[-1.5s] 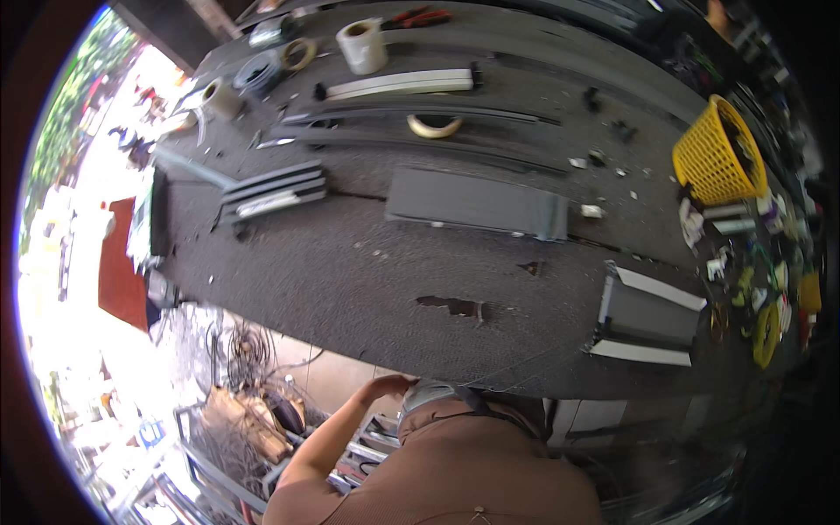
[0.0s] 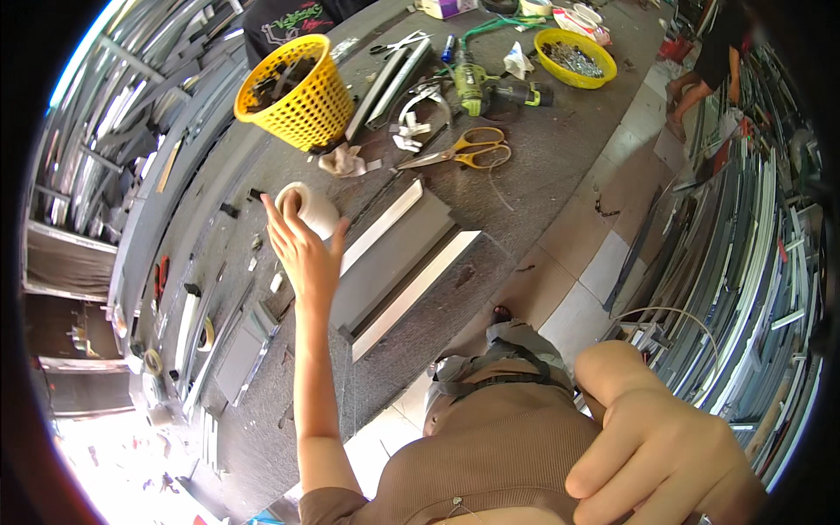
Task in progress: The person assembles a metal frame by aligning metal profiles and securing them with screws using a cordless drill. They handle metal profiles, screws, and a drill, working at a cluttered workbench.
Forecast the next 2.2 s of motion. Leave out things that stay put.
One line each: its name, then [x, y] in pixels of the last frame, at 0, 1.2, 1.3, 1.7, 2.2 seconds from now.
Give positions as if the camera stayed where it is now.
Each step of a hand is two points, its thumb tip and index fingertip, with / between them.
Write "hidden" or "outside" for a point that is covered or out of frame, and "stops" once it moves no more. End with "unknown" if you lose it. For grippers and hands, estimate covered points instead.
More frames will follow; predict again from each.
grey screen panel with white metal profiles: [398, 269] [418, 320] [417, 319] [419, 318] [415, 348]
left hand: [342, 218]/[285, 194] [421, 369]/[471, 311] [421, 368]/[471, 304] [414, 364]/[463, 296] [402, 388]/[467, 333]

